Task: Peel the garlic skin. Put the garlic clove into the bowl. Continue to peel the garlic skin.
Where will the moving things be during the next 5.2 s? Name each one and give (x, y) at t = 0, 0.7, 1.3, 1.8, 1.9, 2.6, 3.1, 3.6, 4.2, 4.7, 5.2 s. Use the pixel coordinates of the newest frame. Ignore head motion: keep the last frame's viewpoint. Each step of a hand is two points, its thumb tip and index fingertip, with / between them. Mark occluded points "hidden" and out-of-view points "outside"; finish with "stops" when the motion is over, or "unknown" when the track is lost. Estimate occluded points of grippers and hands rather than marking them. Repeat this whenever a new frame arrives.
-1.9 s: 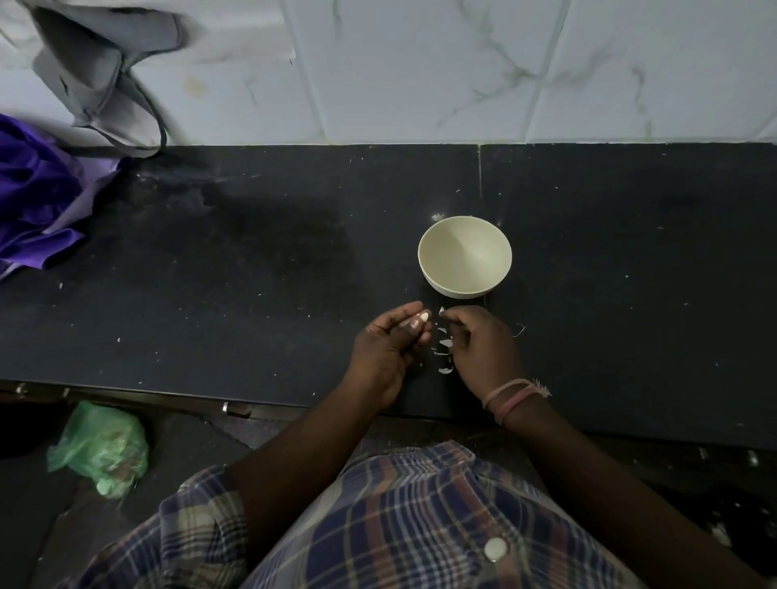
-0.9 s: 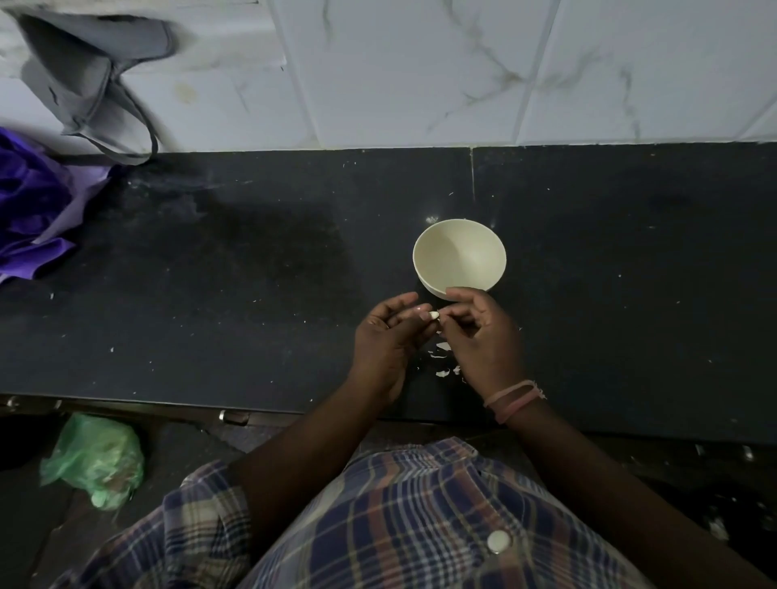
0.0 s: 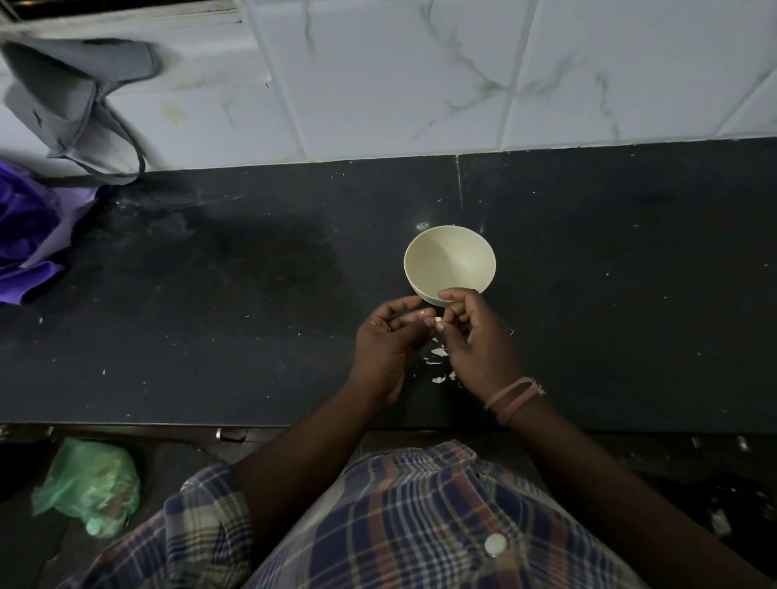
small white garlic clove: (438, 321) (445, 275) (450, 280) stops
slender white garlic clove: hidden hidden (492, 348) (490, 343) (492, 340) (462, 328) (458, 327) (456, 322) (467, 334) (442, 340) (446, 348)
left hand: (430, 326)/(423, 303) (442, 275)/(435, 267) (465, 285)/(463, 288) (463, 346)/(472, 343) (469, 346)/(477, 343) (457, 332)/(463, 330) (450, 332)/(460, 333) (446, 331)/(454, 333) (433, 342)/(443, 347) (412, 349)/(420, 339) (438, 355)/(442, 346)
right hand: (446, 322)/(442, 295) (484, 314)/(474, 311) (507, 340)/(502, 331) (496, 346)/(493, 348) (498, 344)/(493, 344) (472, 332)/(468, 330) (464, 334)/(455, 326) (457, 332)/(454, 326) (464, 336)/(463, 332) (445, 346)/(440, 332) (442, 354)/(443, 346)

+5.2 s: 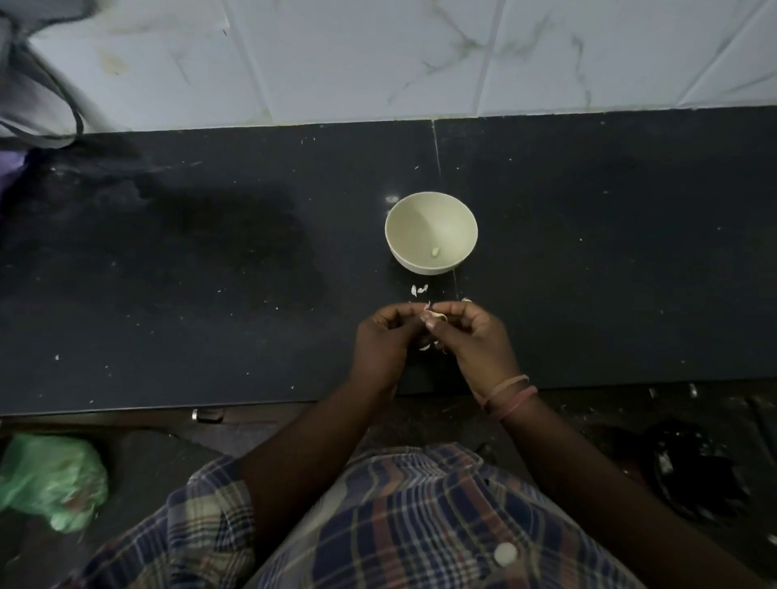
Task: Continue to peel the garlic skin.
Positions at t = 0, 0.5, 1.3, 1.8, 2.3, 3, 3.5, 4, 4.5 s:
left hand: (425, 321)/(429, 313) (432, 319)/(441, 319) (430, 317)/(432, 325) (430, 320)/(432, 329) (426, 319)/(439, 323) (406, 311)/(417, 322) (424, 310)/(431, 309) (430, 311)/(435, 314) (429, 312)/(430, 317)
right hand: (430, 320)/(430, 312) (448, 318)/(441, 312) (446, 318)/(434, 309) (443, 319)/(436, 311) (440, 319)/(435, 309) (446, 307)/(437, 300) stops

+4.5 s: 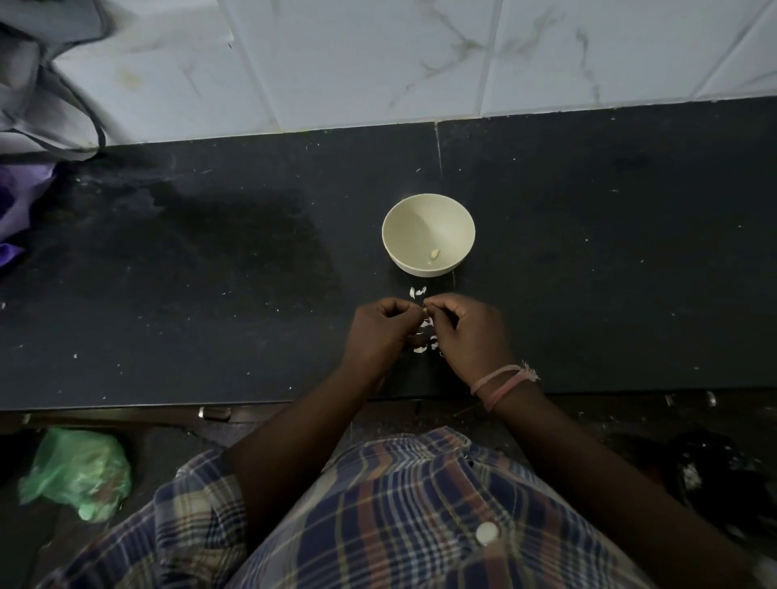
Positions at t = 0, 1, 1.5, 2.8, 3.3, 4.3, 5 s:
slender white garlic clove: (425, 308) (426, 306) (432, 306) (421, 306) (427, 311) (420, 305) (426, 292)
left hand: (421, 313)/(423, 318) (415, 315)/(426, 315) (404, 322)/(408, 312) (420, 313)/(425, 314) (417, 316)/(425, 318) (412, 309)/(430, 319) (404, 315)/(412, 303)
right hand: (436, 309)/(426, 300) (433, 313)/(425, 304) (437, 311)/(432, 299) (428, 309)/(427, 307) (432, 310)/(428, 309) (431, 303)/(430, 304) (431, 293)/(429, 291)

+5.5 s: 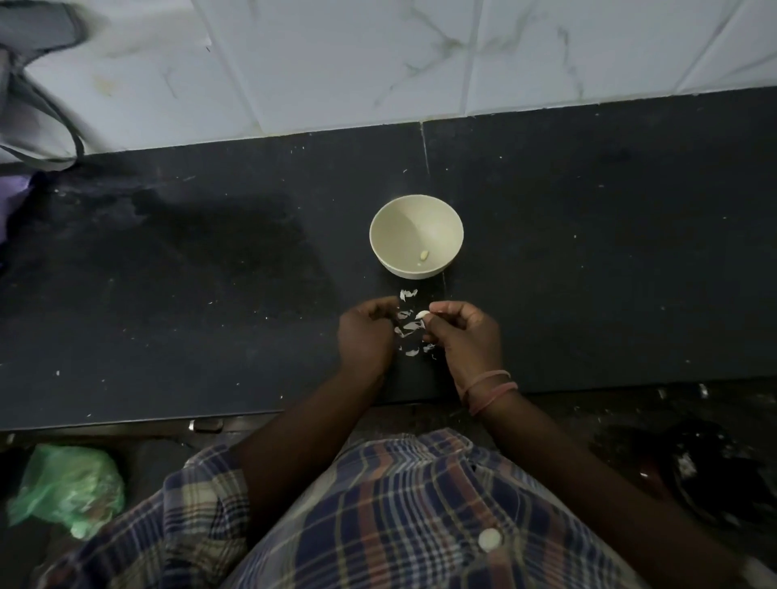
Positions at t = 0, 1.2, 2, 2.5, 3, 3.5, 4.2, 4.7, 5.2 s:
slender white garlic clove: (422, 315) (410, 312) (412, 312) (411, 307) (412, 303) (411, 305) (412, 307) (404, 305) (401, 303)
left hand: (391, 324)/(403, 303) (404, 323)/(410, 311) (408, 319)/(413, 308) (405, 313)/(412, 305) (407, 311)/(418, 305) (406, 312)/(416, 307) (410, 317)/(414, 306) (399, 318)/(405, 304) (396, 318)/(402, 306)
right hand: (427, 319)/(429, 310) (423, 311)/(414, 314) (421, 311)/(418, 315) (419, 311)/(416, 317) (424, 303)/(417, 315) (423, 304)/(417, 311) (428, 295)/(426, 298) (416, 301)/(427, 300) (405, 311)/(403, 306)

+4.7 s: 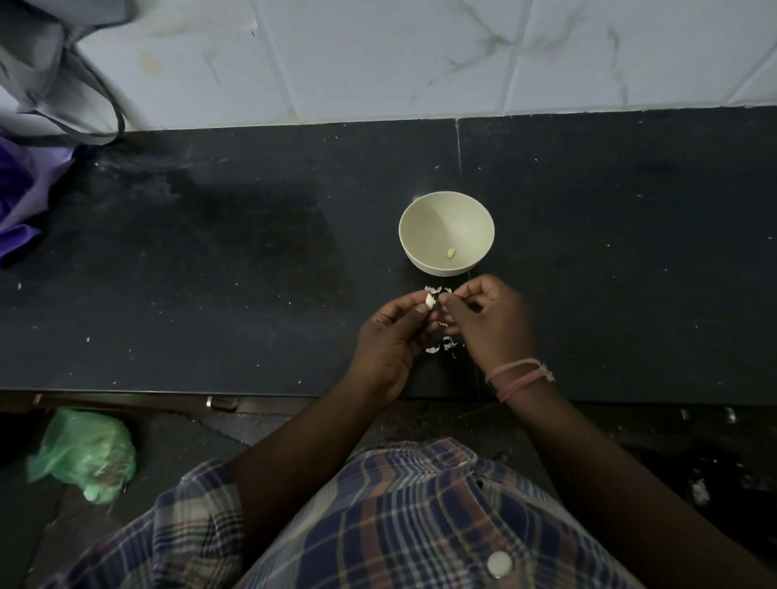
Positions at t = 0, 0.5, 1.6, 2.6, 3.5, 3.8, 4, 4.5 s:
slender white garlic clove: (430, 301) (427, 298) (412, 292) (412, 287) (423, 294) stops
left hand: (424, 313)/(431, 299) (422, 313)/(428, 302) (408, 298)/(420, 295) (412, 297)/(420, 286) (420, 300)/(433, 289) (421, 300)/(429, 286) (420, 299)/(426, 284) (417, 300)/(417, 290)
right hand: (444, 297)/(455, 298) (432, 306)/(429, 301) (442, 308)/(450, 305) (418, 295)/(421, 297) (436, 288)/(433, 297) (464, 294)/(450, 301) (449, 277)/(452, 301) (430, 291)/(437, 281)

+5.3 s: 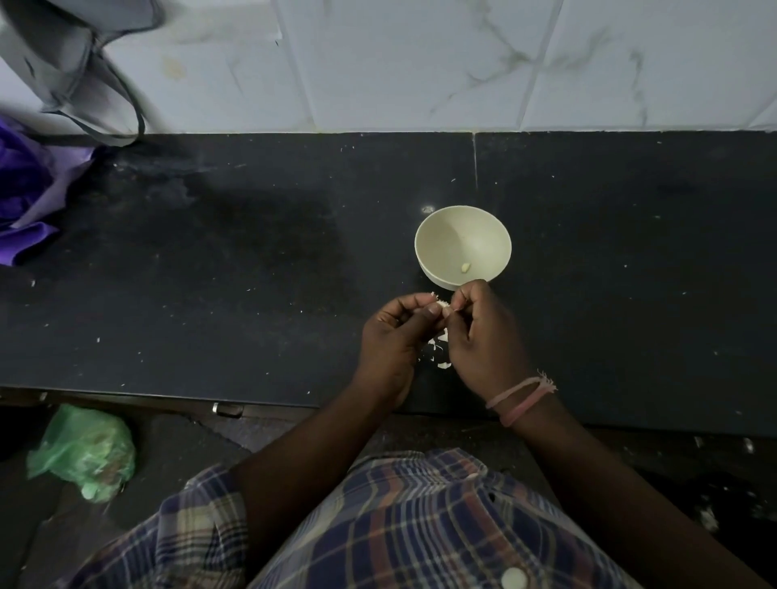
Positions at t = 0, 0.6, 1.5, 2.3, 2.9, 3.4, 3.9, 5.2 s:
slender white garlic clove: (443, 306) (435, 304) (439, 304) (447, 311) (452, 329) (463, 299) (479, 267) (451, 270)
left hand: (434, 313)/(436, 302) (429, 314)/(424, 300) (431, 306)/(428, 296) (441, 311)/(439, 305) (442, 324)/(444, 323) (435, 316)/(439, 310) (436, 317)/(438, 318) (464, 339)/(471, 330)
right hand: (452, 310)/(455, 308) (446, 307)/(457, 273) (446, 310)/(462, 255) (456, 316)/(465, 265) (469, 328)/(458, 275) (470, 307)/(479, 269) (476, 272)/(480, 258) (499, 347)/(495, 345)

